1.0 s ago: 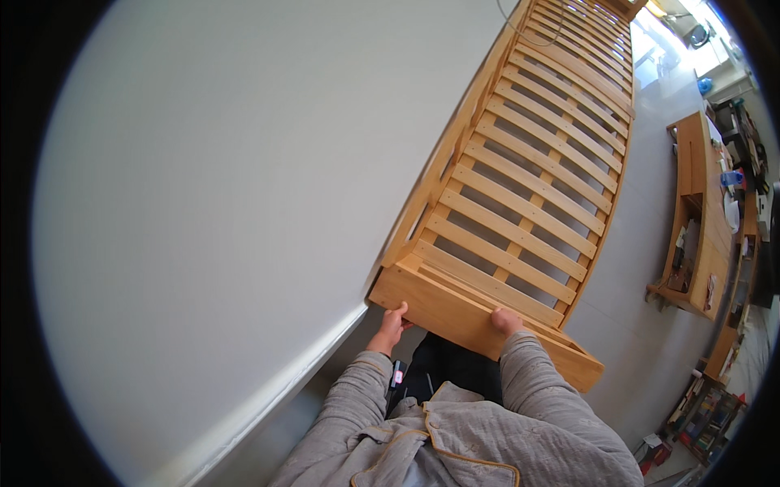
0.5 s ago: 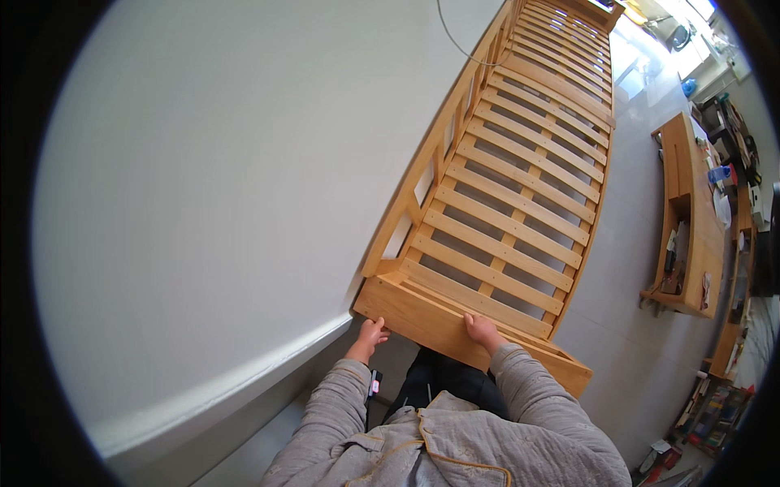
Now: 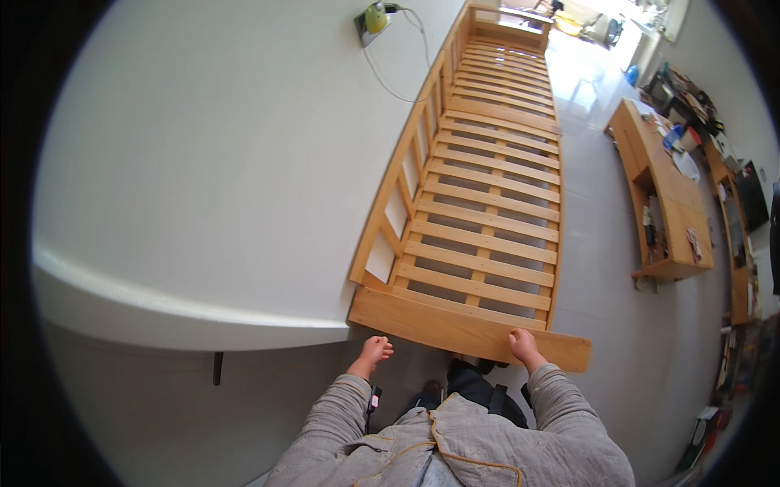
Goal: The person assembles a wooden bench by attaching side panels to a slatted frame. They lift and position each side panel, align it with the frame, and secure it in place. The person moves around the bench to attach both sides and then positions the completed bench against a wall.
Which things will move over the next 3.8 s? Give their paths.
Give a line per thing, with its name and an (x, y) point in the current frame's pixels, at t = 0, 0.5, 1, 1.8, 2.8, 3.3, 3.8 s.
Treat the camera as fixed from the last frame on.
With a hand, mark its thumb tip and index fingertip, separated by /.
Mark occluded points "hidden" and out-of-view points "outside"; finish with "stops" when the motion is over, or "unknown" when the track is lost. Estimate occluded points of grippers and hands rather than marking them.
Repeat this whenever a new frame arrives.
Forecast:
left hand: (386, 337)/(388, 340) (394, 369)/(395, 371) (506, 354)/(501, 355) (542, 308)/(537, 312) (514, 399)/(513, 402) (521, 386)/(518, 389) (549, 411)/(547, 412)
right hand: (510, 336)/(512, 334) (529, 428)/(530, 426) (587, 453)/(584, 453) (637, 391)/(635, 393) (639, 298)/(637, 300) (627, 303)/(624, 305) (654, 318)/(653, 319)

